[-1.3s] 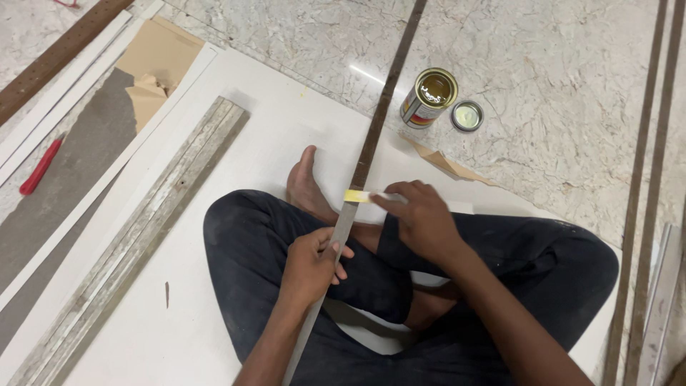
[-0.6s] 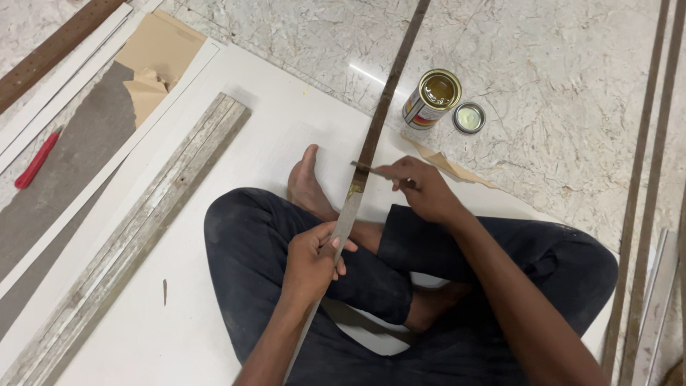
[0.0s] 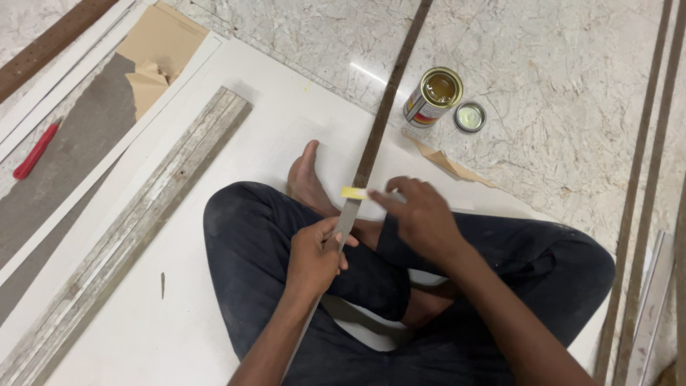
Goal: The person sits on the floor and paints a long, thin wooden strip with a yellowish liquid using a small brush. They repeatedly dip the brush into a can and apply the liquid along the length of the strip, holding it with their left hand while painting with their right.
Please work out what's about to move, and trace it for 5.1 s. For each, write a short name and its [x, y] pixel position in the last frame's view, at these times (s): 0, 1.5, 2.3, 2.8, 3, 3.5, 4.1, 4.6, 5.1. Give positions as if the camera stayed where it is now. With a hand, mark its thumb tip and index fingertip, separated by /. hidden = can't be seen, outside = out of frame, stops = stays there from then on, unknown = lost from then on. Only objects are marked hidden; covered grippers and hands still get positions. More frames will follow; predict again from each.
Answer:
small flat yellow-tipped applicator stick: [388, 197] [409, 202] [400, 201] [406, 165] [400, 175] [416, 200] [398, 198] stops
left hand: [339, 231]/[354, 223] [347, 216]/[361, 206] [337, 234]/[347, 225] [340, 232]/[354, 228] [340, 233]/[355, 226] [343, 232]/[357, 221] [348, 221]/[361, 213] [336, 242]/[347, 232] [346, 228]/[360, 221]
right hand: [399, 211]/[369, 196] [409, 213]/[385, 189] [405, 216]/[376, 193] [419, 176]/[393, 154] [410, 187]/[383, 166] [418, 212]/[388, 192] [404, 207]/[373, 188] stops

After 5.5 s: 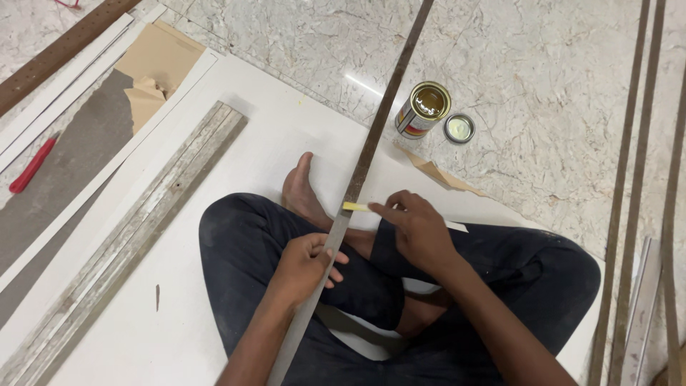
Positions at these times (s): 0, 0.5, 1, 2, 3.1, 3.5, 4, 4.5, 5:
small flat yellow-tipped applicator stick: [394, 213] [393, 208] [397, 216] [401, 215] [402, 216] [385, 195] [394, 226] [400, 230] [390, 229]
left hand: [330, 248]/[340, 244] [337, 239]/[352, 231] [332, 254]/[343, 247] [333, 252]/[341, 245] [333, 256]/[343, 245] [333, 249]/[346, 238] [335, 243]/[350, 232] [337, 243]/[348, 229] [340, 236]/[354, 226]
right hand: [399, 224]/[371, 205] [396, 215]/[369, 195] [398, 224]/[371, 208] [403, 226]/[376, 207] [408, 228]/[378, 207] [395, 208]/[366, 186] [399, 236]/[372, 214] [406, 241]/[379, 216] [391, 238]/[364, 217]

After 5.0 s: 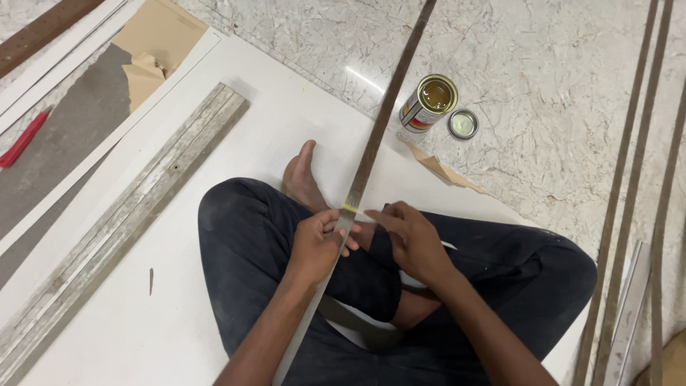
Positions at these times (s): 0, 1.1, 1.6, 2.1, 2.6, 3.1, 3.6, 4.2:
small flat yellow-tipped applicator stick: [392, 224] [388, 230] [398, 241] [387, 232] [403, 227] [408, 230] [386, 238] [393, 209]
left hand: [343, 229]/[356, 220] [332, 245]/[346, 236] [332, 245]/[346, 233] [335, 245]/[348, 235] [335, 244]/[347, 231] [335, 238]/[348, 228] [342, 234]/[354, 229] [336, 256]/[347, 249]
right hand: [393, 233]/[368, 211] [394, 243]/[366, 222] [397, 249]/[372, 227] [379, 224]/[386, 239] [402, 234]/[382, 209] [404, 241]/[386, 210] [389, 244]/[374, 229] [395, 218]/[369, 197]

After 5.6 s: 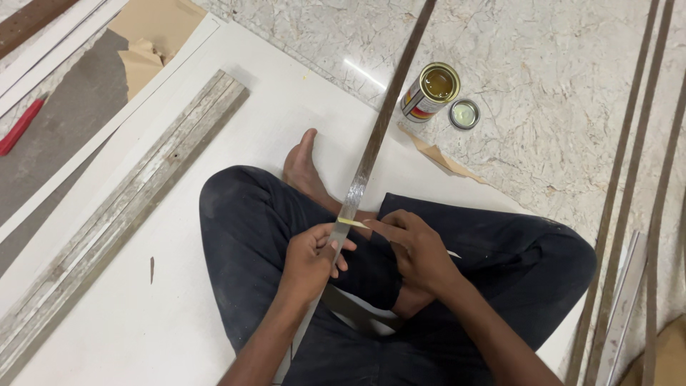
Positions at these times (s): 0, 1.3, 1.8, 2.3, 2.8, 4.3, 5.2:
small flat yellow-tipped applicator stick: [389, 233] [400, 218] [395, 228] [393, 212] [402, 226] [384, 237] [399, 235]
right hand: [395, 241]/[368, 219] [399, 223]/[385, 205] [399, 239]/[374, 216] [397, 221]/[371, 201] [400, 234]/[375, 215] [381, 231]/[377, 234] [401, 241]/[380, 220]

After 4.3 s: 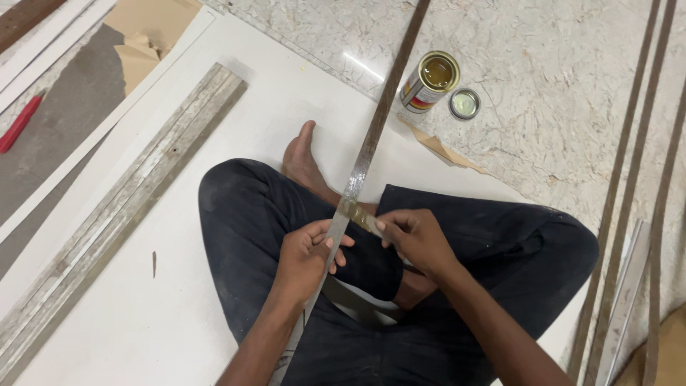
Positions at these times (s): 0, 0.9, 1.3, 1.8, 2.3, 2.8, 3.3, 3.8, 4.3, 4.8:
long thin brown-grey strip: [360, 172] [362, 171] [366, 171] [362, 170] [372, 137] [389, 96] [401, 92] [406, 81] [397, 83] [396, 80]
small flat yellow-tipped applicator stick: [383, 232] [397, 230] [396, 209] [399, 228] [432, 206] [466, 196] [480, 177] [494, 134] [499, 64] [486, 47]
left hand: [332, 238]/[348, 229] [336, 241]/[349, 227] [337, 247]/[350, 235] [335, 240]/[346, 224] [330, 225]/[341, 214] [336, 208]/[342, 195] [356, 198]/[365, 179] [359, 195]/[364, 181] [355, 189]/[359, 178] [354, 187]/[360, 176]
right hand: [379, 225]/[376, 228] [399, 236]/[378, 214] [395, 220]/[372, 202] [402, 232]/[382, 214] [435, 200]/[427, 181] [464, 198]/[462, 177] [479, 182]/[475, 165] [497, 150]/[495, 141] [525, 76]/[509, 72] [513, 55]/[507, 54]

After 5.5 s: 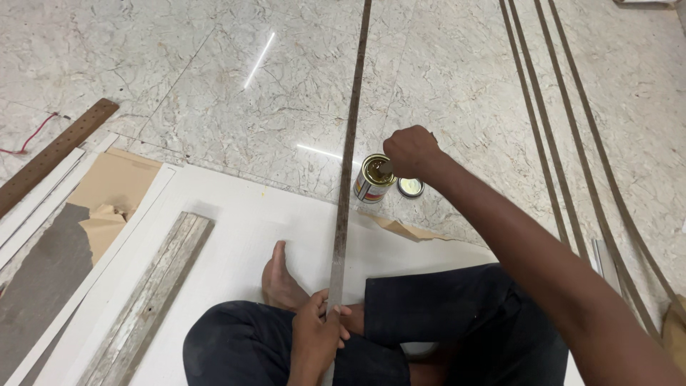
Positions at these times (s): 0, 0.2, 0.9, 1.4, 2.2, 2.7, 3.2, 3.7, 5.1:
long thin brown-grey strip: [345, 195] [345, 196] [344, 196] [350, 186] [360, 179] [360, 189] [340, 229] [340, 235] [337, 240]
small flat yellow-tipped applicator stick: [390, 166] [411, 163] [414, 163] [417, 177] [427, 186] [433, 188] [380, 251] [385, 275] [370, 248]
left hand: [336, 306]/[339, 294] [336, 306]/[339, 291] [336, 303]/[337, 289] [337, 301]/[338, 286] [337, 300]/[340, 286] [323, 322]/[332, 307] [326, 311]/[331, 299] stops
right hand: [402, 164]/[406, 161] [425, 164]/[419, 164] [425, 165]/[420, 163] [421, 187]/[419, 182] [430, 185]/[411, 186] [434, 191]/[421, 187] [401, 268]/[371, 247] [400, 288]/[369, 267] [394, 258]/[365, 244]

